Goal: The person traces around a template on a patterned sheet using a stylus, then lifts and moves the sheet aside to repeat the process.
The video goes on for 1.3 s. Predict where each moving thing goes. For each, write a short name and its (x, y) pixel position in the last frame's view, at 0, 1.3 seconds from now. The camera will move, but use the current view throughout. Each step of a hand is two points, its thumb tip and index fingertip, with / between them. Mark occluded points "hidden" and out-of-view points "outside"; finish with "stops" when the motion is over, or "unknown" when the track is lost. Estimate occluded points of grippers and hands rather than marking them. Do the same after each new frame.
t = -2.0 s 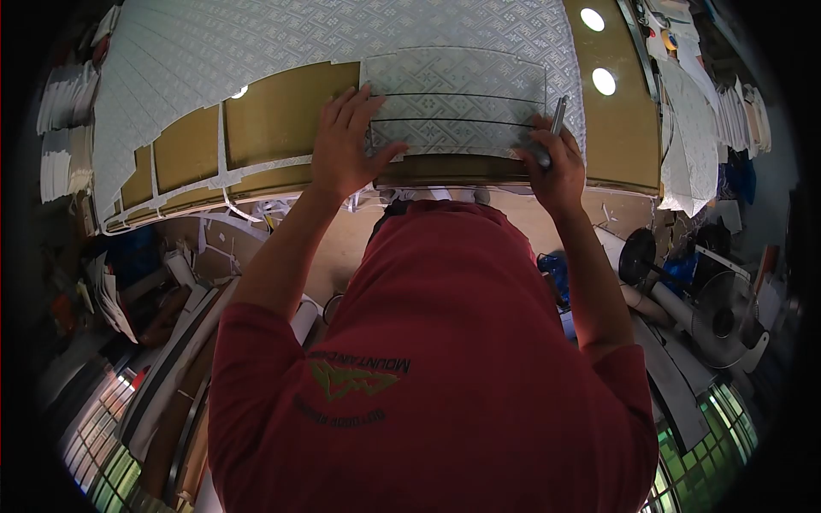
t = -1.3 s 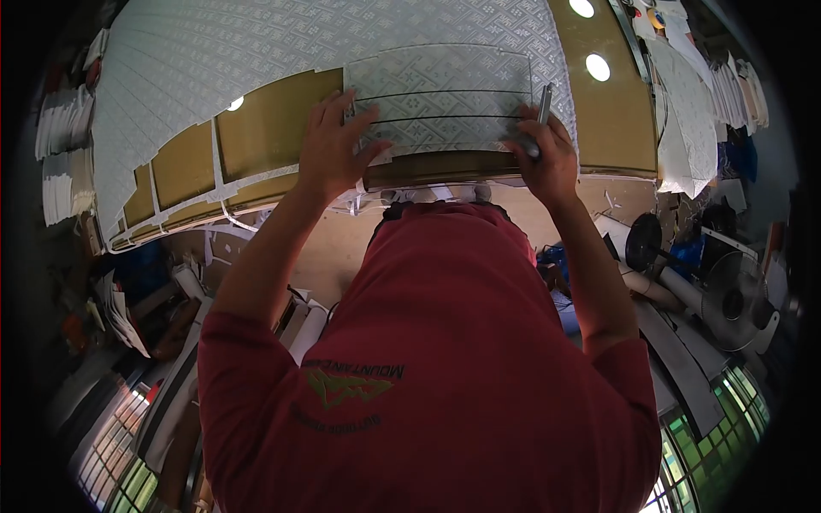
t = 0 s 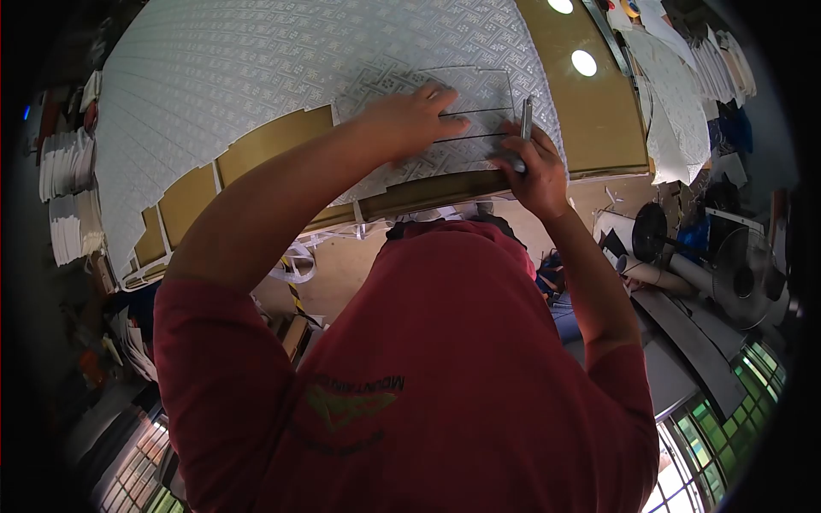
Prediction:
metal stylus cutter: (526, 126) (567, 154)
left hand: (392, 151)/(464, 129) (398, 139)/(480, 134)
right hand: (498, 161)/(507, 144) (553, 168)/(554, 156)

